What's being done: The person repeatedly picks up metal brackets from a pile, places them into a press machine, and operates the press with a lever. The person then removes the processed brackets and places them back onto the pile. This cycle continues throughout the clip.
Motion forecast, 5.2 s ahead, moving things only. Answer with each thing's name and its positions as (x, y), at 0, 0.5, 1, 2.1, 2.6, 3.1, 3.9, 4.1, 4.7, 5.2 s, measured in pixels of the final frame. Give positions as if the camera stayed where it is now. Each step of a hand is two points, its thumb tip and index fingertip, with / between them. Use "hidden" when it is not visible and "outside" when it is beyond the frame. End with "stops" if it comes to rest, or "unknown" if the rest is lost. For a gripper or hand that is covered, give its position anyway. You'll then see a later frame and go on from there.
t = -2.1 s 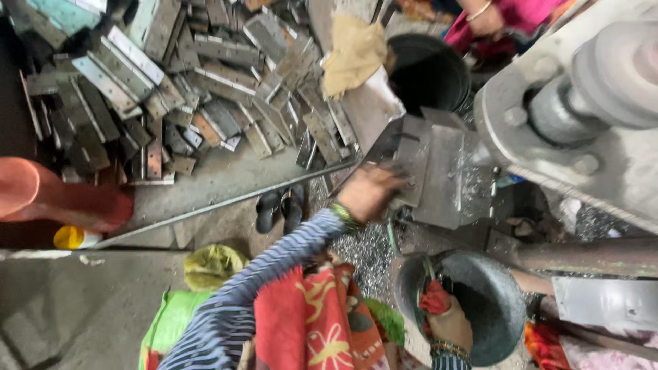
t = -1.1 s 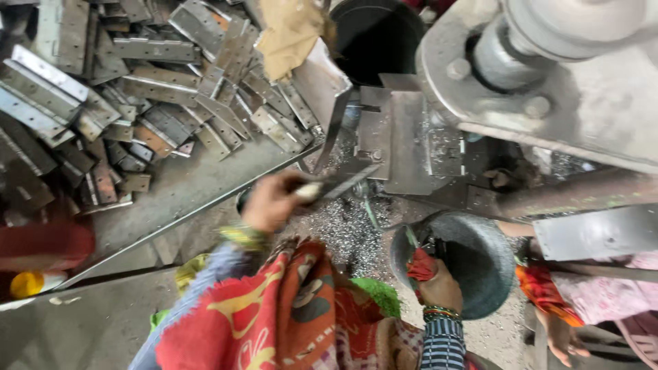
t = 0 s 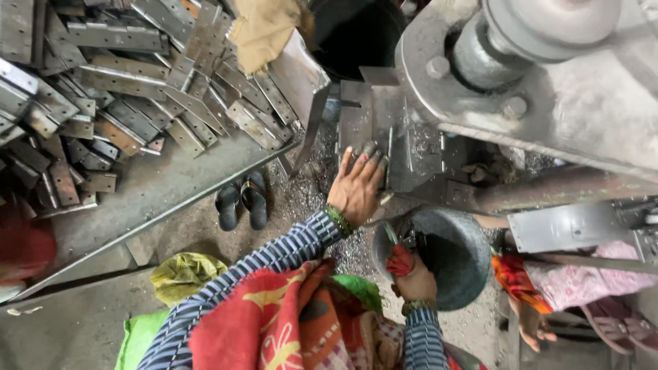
steel hinge bracket: (390, 154) (388, 151) (388, 137) (388, 106) (389, 134) (403, 183) (390, 158) stops
left hand: (383, 200)/(383, 161) (385, 195)/(383, 160) (387, 179)/(380, 146) (384, 139)/(386, 108) (391, 181)/(381, 140) (402, 187)/(403, 171) (392, 194)/(385, 153) (392, 197)/(384, 156) stops
right hand: (391, 263)/(404, 256) (388, 262)/(401, 255) (391, 264)/(402, 256) (393, 261)/(405, 252) (403, 267)/(417, 258) (400, 267)/(418, 254) (394, 265)/(411, 251) (399, 267)/(408, 254) (395, 266)/(407, 252) (390, 261)/(402, 253)

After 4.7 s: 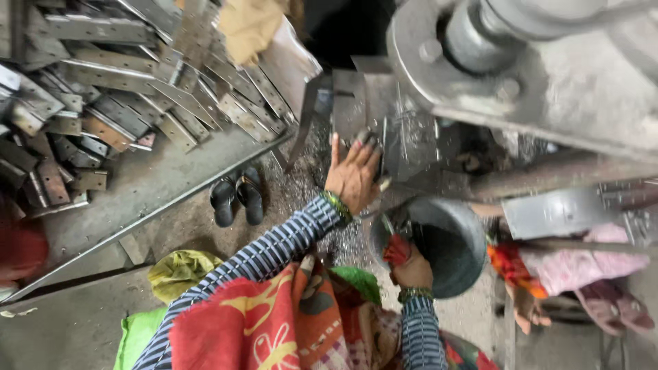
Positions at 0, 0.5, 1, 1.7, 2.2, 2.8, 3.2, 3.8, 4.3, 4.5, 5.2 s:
steel hinge bracket: (383, 143) (383, 144) (381, 129) (381, 126) (383, 113) (380, 96) (380, 70) hidden hidden hidden hidden
steel hinge bracket: (250, 118) (250, 118) (250, 118) (250, 118) (250, 118) (250, 118) (250, 118) (243, 113) (259, 124) (262, 139) (384, 152)
left hand: (384, 181)/(375, 145) (383, 186)/(375, 147) (382, 172)/(376, 133) (374, 171)/(372, 140) (385, 150)/(378, 121) (365, 131)/(375, 105) (388, 148)/(384, 116) (237, 128)/(256, 104) (241, 122)/(251, 115) (251, 141)/(257, 137) (401, 190)/(381, 142)

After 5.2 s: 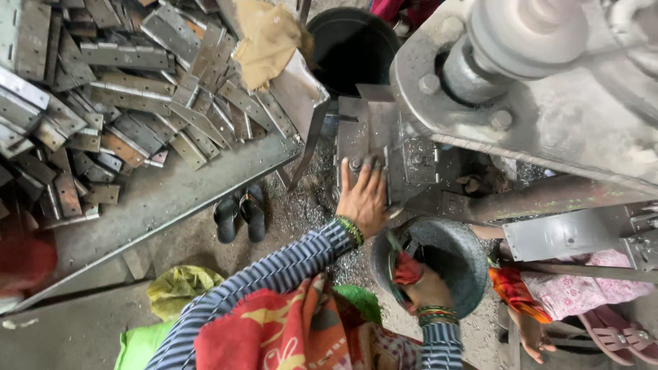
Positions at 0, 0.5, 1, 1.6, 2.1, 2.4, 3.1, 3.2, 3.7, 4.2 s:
steel hinge bracket: (386, 175) (386, 169) (383, 153) (385, 138) (382, 121) (387, 151) (399, 213) (405, 213) (378, 174) (386, 167)
left hand: (402, 212)/(382, 166) (388, 203)/(379, 163) (390, 192)/(377, 160) (394, 175)/(380, 139) (387, 158)/(378, 120) (396, 193)/(383, 151) (382, 212)/(400, 208) (397, 206)/(418, 197) (391, 222)/(398, 192) (397, 197)/(381, 157)
right hand: (398, 282)/(408, 266) (391, 271)/(402, 266) (390, 268)/(398, 260) (394, 273)/(399, 267) (388, 270)/(396, 269) (400, 278)/(416, 269) (401, 272)/(417, 269) (401, 277)/(414, 266) (400, 274)/(414, 267) (393, 271)/(405, 261)

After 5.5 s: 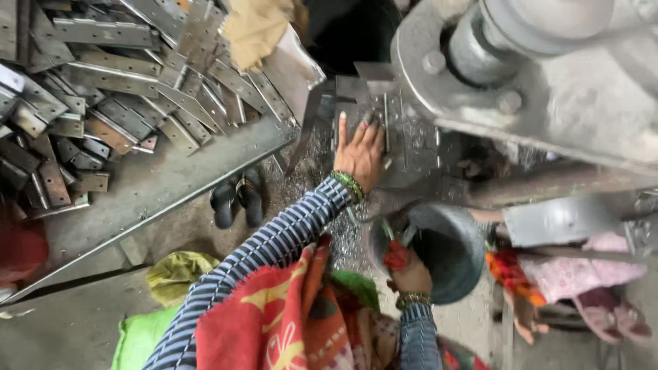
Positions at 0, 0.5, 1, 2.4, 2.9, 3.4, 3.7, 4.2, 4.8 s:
steel hinge bracket: (386, 121) (383, 104) (372, 62) hidden hidden hidden hidden hidden hidden
steel hinge bracket: (269, 98) (269, 98) (269, 98) (212, 120) (231, 142) (231, 143) (230, 142) (316, 174) (389, 163)
left hand: (390, 157)/(382, 123) (385, 138)/(380, 114) (384, 149)/(380, 123) (246, 157)/(216, 124) (220, 168)/(212, 139) (225, 160)/(213, 134) (210, 145)/(207, 126) (309, 173)/(303, 159) (393, 201)/(383, 156)
right hand: (390, 255)/(402, 247) (391, 256)/(402, 248) (400, 260)/(415, 251) (396, 259)/(410, 251) (396, 263)/(408, 256) (395, 263)/(410, 255) (395, 263)/(410, 254) (395, 264)/(408, 251) (399, 266)/(407, 249)

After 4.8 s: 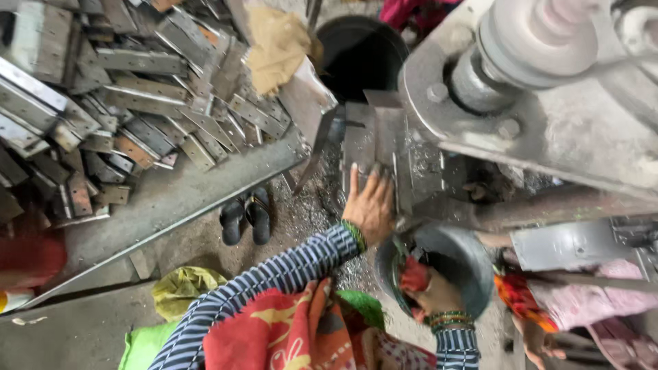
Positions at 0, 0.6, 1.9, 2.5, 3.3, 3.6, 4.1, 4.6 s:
steel hinge bracket: (395, 185) (391, 167) (388, 131) (396, 186) (399, 193) (394, 183) (392, 176) (389, 160)
left hand: (398, 222)/(389, 178) (389, 202)/(383, 166) (395, 167)/(387, 129) (386, 228)/(384, 188) (399, 233)/(394, 205) (386, 222)/(386, 187) (395, 214)/(384, 175) (396, 194)/(384, 159)
right hand: (404, 288)/(411, 271) (406, 289)/(417, 282) (395, 281)/(408, 268) (406, 283)/(425, 277) (405, 284)/(423, 274) (404, 285)/(420, 274) (391, 280)/(404, 268) (396, 284)/(407, 273)

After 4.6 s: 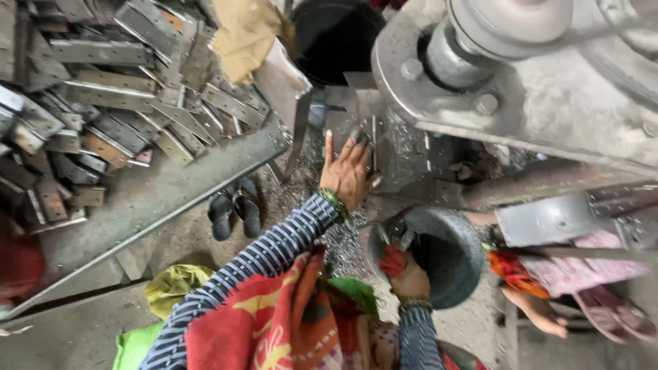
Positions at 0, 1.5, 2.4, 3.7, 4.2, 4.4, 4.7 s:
steel hinge bracket: (372, 143) (376, 127) (374, 111) hidden hidden hidden hidden
steel hinge bracket: (235, 106) (235, 106) (235, 106) (239, 103) (248, 162) (340, 196) (369, 164)
left hand: (381, 177)/(368, 142) (377, 164)/(371, 134) (371, 145)/(373, 119) (251, 99)/(247, 89) (238, 170)/(242, 159) (330, 198)/(325, 195) (367, 184)/(360, 155)
right hand: (387, 266)/(397, 255) (397, 269)/(413, 261) (384, 259)/(397, 260) (394, 267)/(406, 258) (396, 269)/(404, 253) stops

